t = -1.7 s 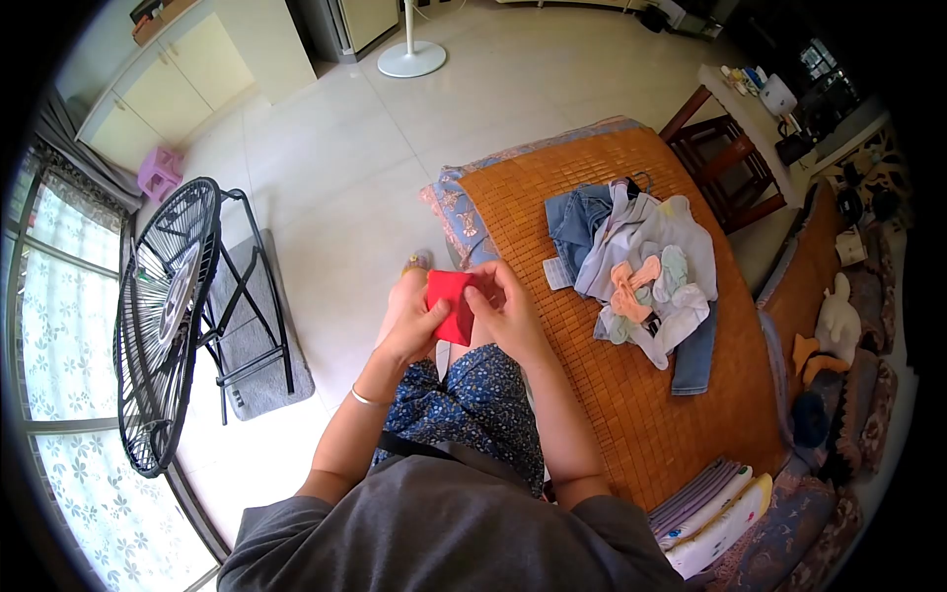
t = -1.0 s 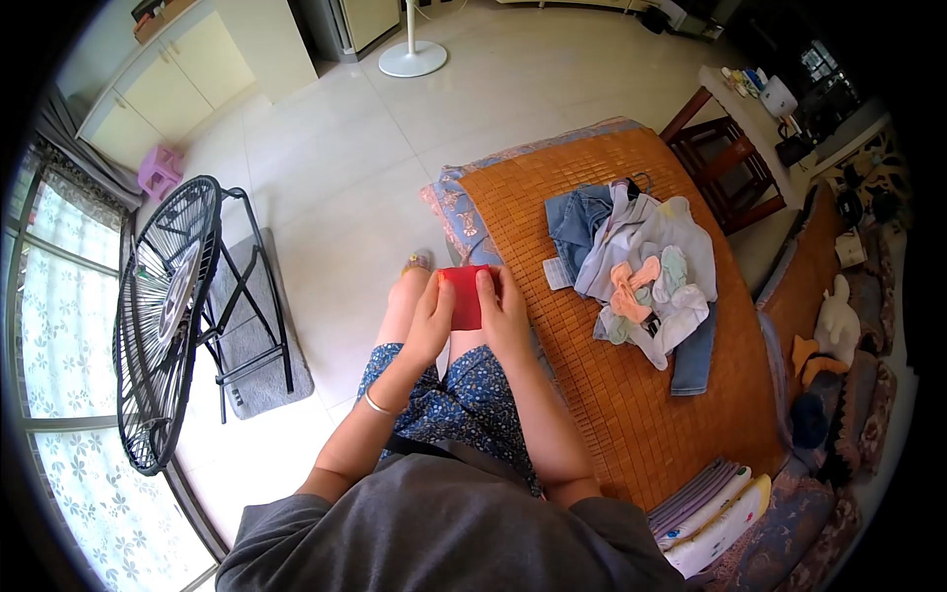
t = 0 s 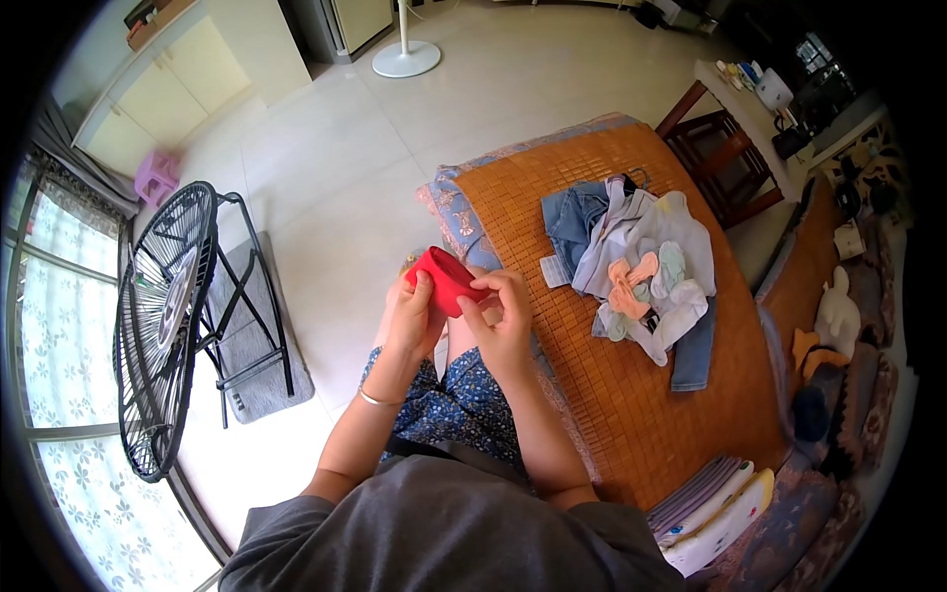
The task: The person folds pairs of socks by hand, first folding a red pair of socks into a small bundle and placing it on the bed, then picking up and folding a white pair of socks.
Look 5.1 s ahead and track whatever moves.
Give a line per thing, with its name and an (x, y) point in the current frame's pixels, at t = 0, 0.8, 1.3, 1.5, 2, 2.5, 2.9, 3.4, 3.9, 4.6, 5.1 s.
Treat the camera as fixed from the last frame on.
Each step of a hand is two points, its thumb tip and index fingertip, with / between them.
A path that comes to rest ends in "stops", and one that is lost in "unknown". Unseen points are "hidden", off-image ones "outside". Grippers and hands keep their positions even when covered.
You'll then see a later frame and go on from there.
red sock bundle: (445, 283) (453, 281) (465, 289) (466, 288) (475, 277) (465, 271) (466, 281) (467, 287) (488, 244) (505, 203) (505, 197)
left hand: (415, 271)/(441, 260) (427, 271)/(445, 262) (442, 268)/(446, 279) (444, 264)/(452, 279) (424, 251)/(451, 255) (448, 268)/(444, 250) (451, 280)/(447, 258) (442, 263)/(447, 276) (449, 256)/(452, 257) (484, 315)/(488, 317) (480, 312)/(486, 317)
right hand: (463, 299)/(477, 285) (457, 298)/(477, 267) (487, 280)/(481, 278) (489, 268)/(478, 278) (513, 255)/(486, 273) (473, 276)/(488, 252) (478, 274)/(469, 275) (479, 271)/(469, 280) (500, 231)/(498, 231) (517, 190)/(527, 187) (528, 204)/(534, 195)

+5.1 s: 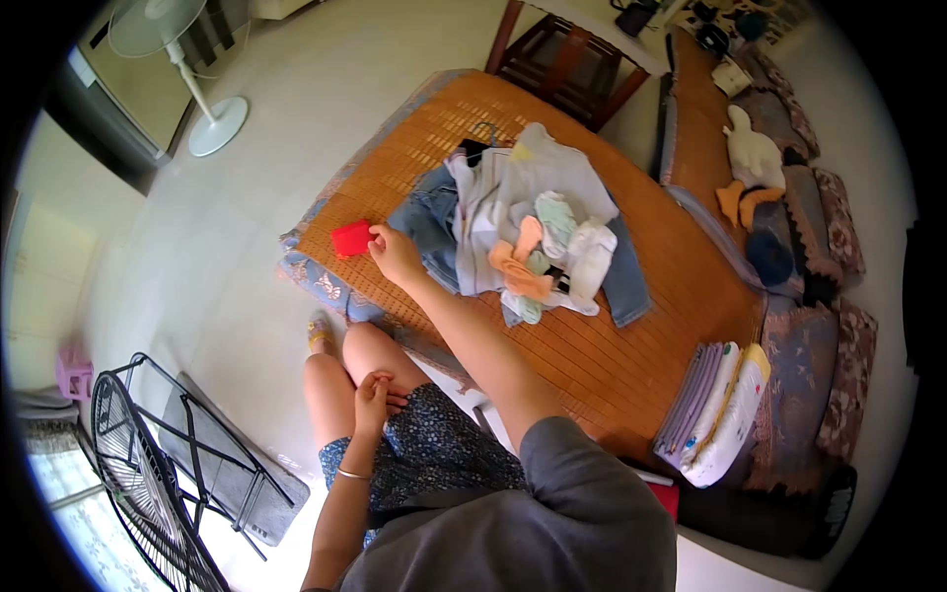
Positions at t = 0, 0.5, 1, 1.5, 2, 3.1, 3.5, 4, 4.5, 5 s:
white sock with black stripes: (590, 255) (590, 255) (605, 251) (603, 244) (572, 257) (307, 382) (297, 402) (312, 373) (323, 391) (326, 382)
white sock with black stripes: hidden hidden hidden (593, 270) (596, 317) (560, 375) stops
left hand: (383, 377)/(392, 377) (386, 382)/(393, 382) (384, 383)/(391, 381) (385, 383)/(391, 383) (406, 382)/(420, 379) (308, 402)/(298, 388) (305, 420)/(286, 412) (297, 417)/(281, 384) (301, 405)/(295, 396) (266, 404)/(280, 395)
right hand: (371, 243)/(372, 229) (563, 269)/(560, 260) (602, 271)/(623, 266) (608, 244)/(612, 235) (598, 258)/(568, 244) (562, 322)/(571, 308) (300, 450)/(302, 424) (316, 389)/(315, 379) (316, 400)/(325, 390) (330, 376)/(339, 368)

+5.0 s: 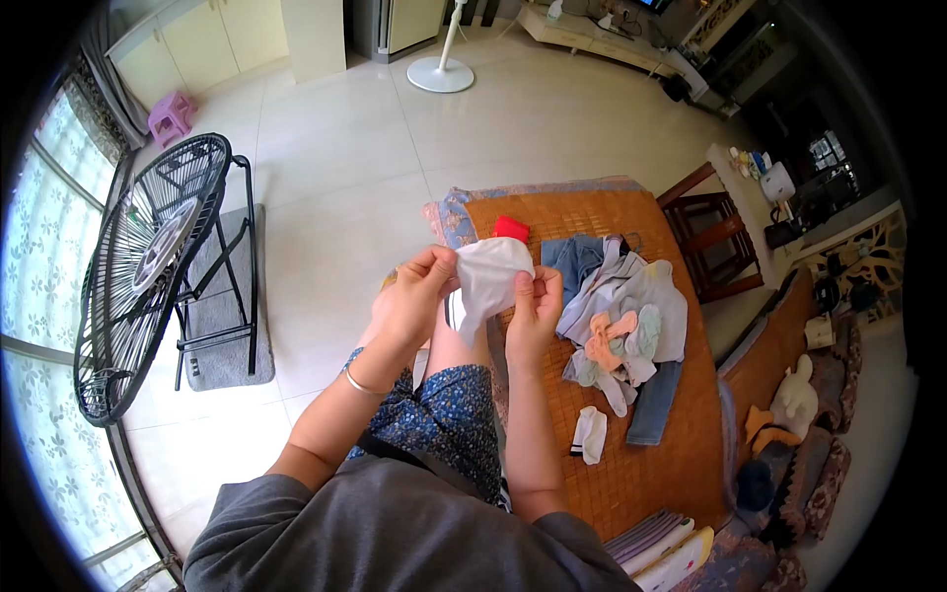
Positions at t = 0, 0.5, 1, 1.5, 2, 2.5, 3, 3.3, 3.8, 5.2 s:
white sock with black stripes: (485, 283) (487, 284) (479, 285) (477, 310) (463, 314) (474, 318) (480, 319) (474, 318) (479, 297) (463, 345)
left hand: (447, 253)/(459, 258) (469, 268)/(475, 269) (450, 248)/(463, 257) (474, 287)/(480, 291) (455, 276)/(460, 287) (468, 298)/(476, 305) (474, 306)/(478, 308) (468, 302)/(473, 309) (476, 293)/(472, 295) (442, 326)/(438, 345)
right hand: (523, 273)/(525, 276) (531, 267)/(522, 265) (508, 267)/(496, 273) (504, 295)/(491, 300) (479, 309)/(469, 310) (498, 296)/(492, 303) (502, 289)/(498, 297) (492, 305)/(479, 308) (496, 287)/(500, 300) (487, 343)/(489, 356)

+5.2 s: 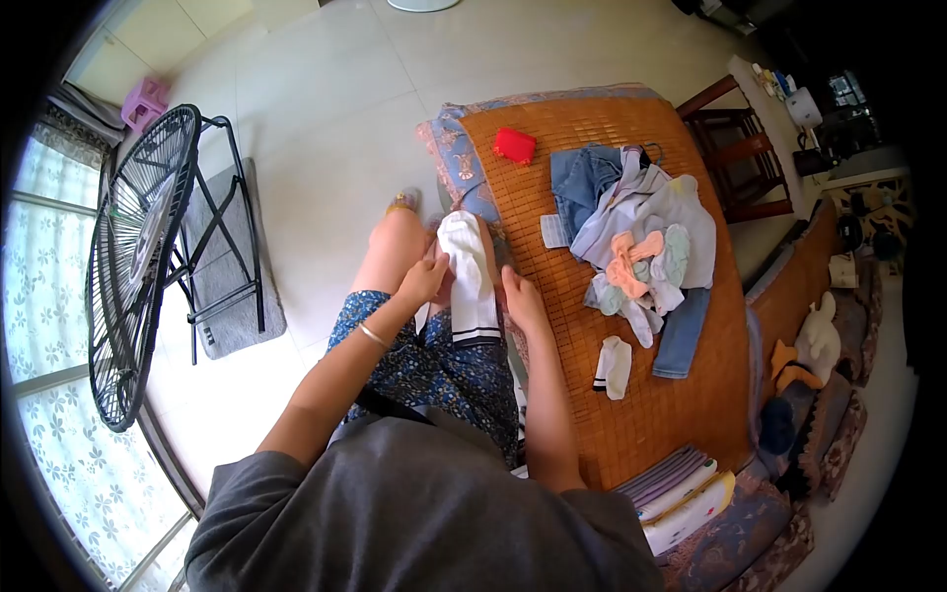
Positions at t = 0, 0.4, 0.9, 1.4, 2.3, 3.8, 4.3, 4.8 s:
white sock with black stripes: (469, 277) (467, 274) (470, 273) (470, 273) (470, 273) (469, 256) (477, 270) (474, 256)
left hand: (443, 257)/(442, 277) (454, 254)/(450, 268) (439, 255)/(436, 249) (456, 274)/(456, 271) (447, 271)/(442, 267) (453, 223)/(446, 224) (494, 245)/(498, 229) (455, 240)/(461, 224)
right hand: (495, 273)/(498, 286) (479, 256)/(485, 269) (502, 261)/(506, 266) (485, 279)/(488, 277) (504, 267)/(506, 270) (445, 315)/(458, 273) stops

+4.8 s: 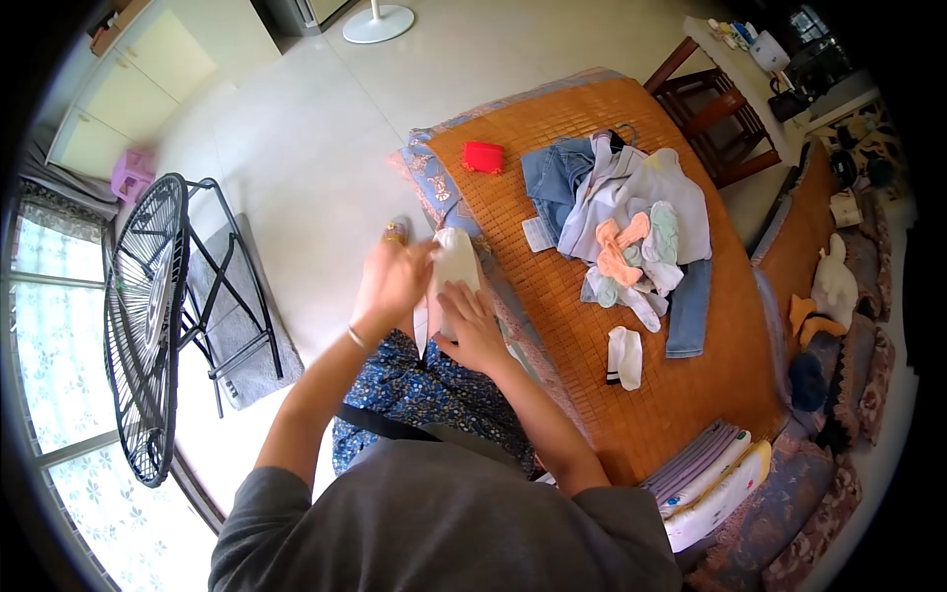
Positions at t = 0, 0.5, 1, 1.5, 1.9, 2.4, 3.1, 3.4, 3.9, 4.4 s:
white sock with black stripes: (454, 275) (413, 349) stops
white sock with black stripes: (624, 358) (624, 358) (622, 357) (631, 352) (597, 257) (468, 298) (463, 285) (453, 260) (431, 249) (417, 251)
left hand: (435, 263)/(438, 247) (500, 334)/(478, 281) (497, 337)/(489, 300) (491, 318)/(488, 288) (490, 332)/(489, 300) (400, 309)/(488, 314) (462, 336)/(459, 320) (386, 262)/(424, 264) (421, 232)/(434, 214) (414, 229)/(420, 223)
right hand: (444, 333)/(446, 297) (605, 363)/(610, 353) (621, 391)/(628, 377) (654, 352)/(661, 348) (635, 265)/(638, 254) (484, 224)/(481, 216) (485, 205)/(472, 195) (453, 225)/(447, 172) (420, 223)/(431, 206) (426, 222)/(431, 212)

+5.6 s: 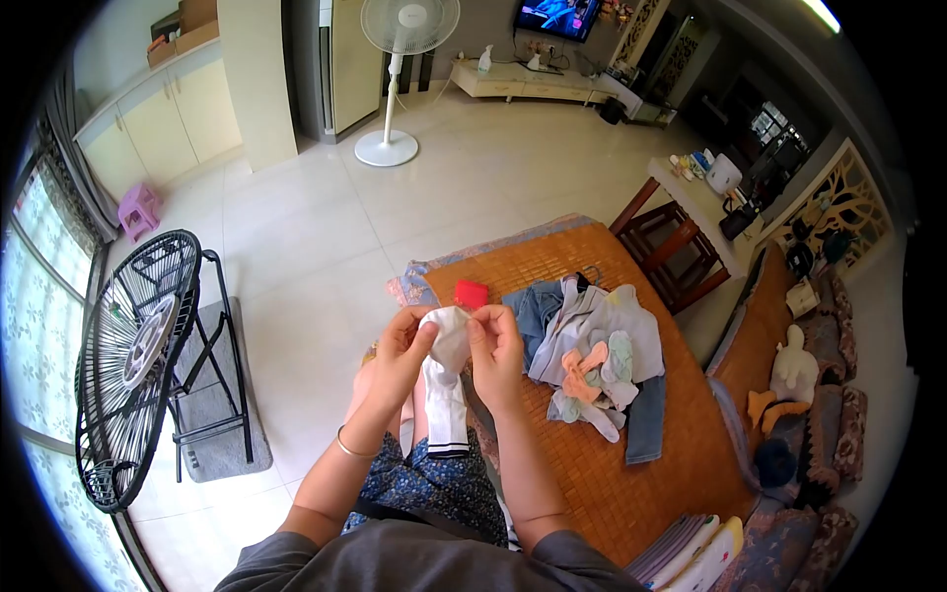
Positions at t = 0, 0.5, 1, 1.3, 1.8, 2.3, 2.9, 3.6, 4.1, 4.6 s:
left hand: (430, 319)/(435, 316) (434, 312)/(439, 322) (442, 326)/(436, 327) (428, 318)/(427, 329) (423, 308)/(426, 328) (439, 318)/(439, 322) (449, 334)/(449, 335) (450, 330)/(455, 330) (453, 334)/(455, 331) (443, 319)/(449, 319)

